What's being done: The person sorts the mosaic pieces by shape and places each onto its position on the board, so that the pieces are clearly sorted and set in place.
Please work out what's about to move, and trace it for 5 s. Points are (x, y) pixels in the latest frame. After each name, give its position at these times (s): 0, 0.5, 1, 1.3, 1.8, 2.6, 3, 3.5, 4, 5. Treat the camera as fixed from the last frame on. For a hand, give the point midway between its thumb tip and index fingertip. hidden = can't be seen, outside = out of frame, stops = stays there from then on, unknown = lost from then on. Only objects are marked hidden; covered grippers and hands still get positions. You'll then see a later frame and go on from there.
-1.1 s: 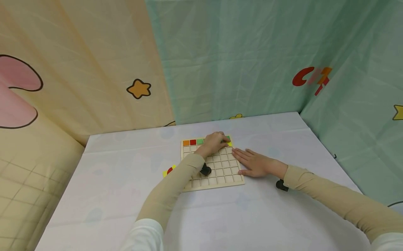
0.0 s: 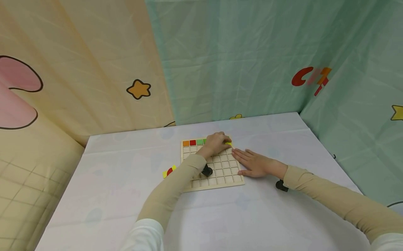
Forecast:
left hand: (231, 145) (230, 144) (228, 144) (229, 144) (225, 142) (211, 145) (202, 150) (189, 156) (176, 163) (170, 173)

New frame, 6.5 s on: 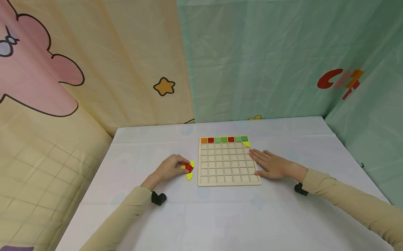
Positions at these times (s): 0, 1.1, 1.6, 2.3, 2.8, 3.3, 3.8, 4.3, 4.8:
red quarter-circle mosaic piece: (188, 167) (188, 167) (188, 167) (187, 163) (193, 159) (204, 156) (215, 154) (227, 151) (234, 147)
left hand: (188, 169) (187, 170) (187, 170) (188, 166) (194, 161) (204, 158) (216, 155) (228, 153) (235, 148)

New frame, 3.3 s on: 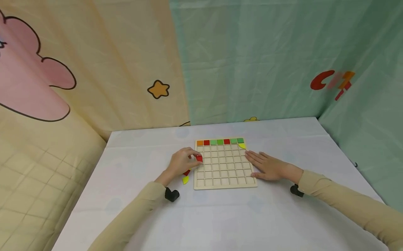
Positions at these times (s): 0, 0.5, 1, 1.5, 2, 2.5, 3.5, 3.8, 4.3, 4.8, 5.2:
red quarter-circle mosaic piece: (200, 158) (211, 156) (223, 153) (229, 149) (233, 145) stops
left hand: (200, 161) (212, 158) (224, 155) (231, 150) (233, 147) (236, 145) (235, 146) (236, 146) (236, 146) (235, 146) (231, 147)

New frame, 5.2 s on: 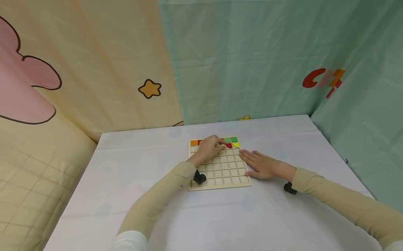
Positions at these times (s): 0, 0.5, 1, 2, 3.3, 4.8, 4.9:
left hand: (225, 147) (214, 149) (199, 154) (175, 166) (170, 172) (176, 168) (176, 168)

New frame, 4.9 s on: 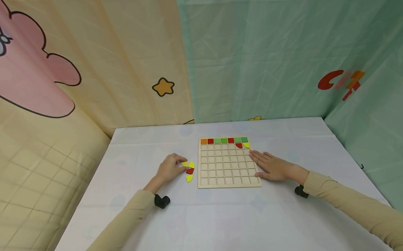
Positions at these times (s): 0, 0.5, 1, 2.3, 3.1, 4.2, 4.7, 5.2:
yellow quarter-circle mosaic piece: (185, 164) (185, 164) (185, 164) (188, 160) (204, 154) (224, 146) (229, 145) (232, 145)
left hand: (186, 165) (185, 166) (185, 166) (187, 163) (204, 156) (225, 149) (229, 147) (231, 147)

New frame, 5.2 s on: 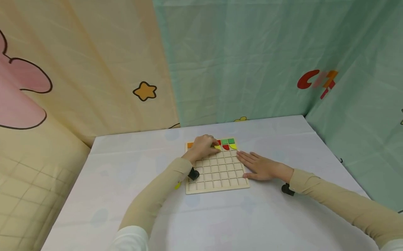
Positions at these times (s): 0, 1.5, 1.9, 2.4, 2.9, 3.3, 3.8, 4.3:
left hand: (218, 149) (220, 148) (218, 148) (216, 145) (209, 148) (198, 155) (184, 163) (179, 168)

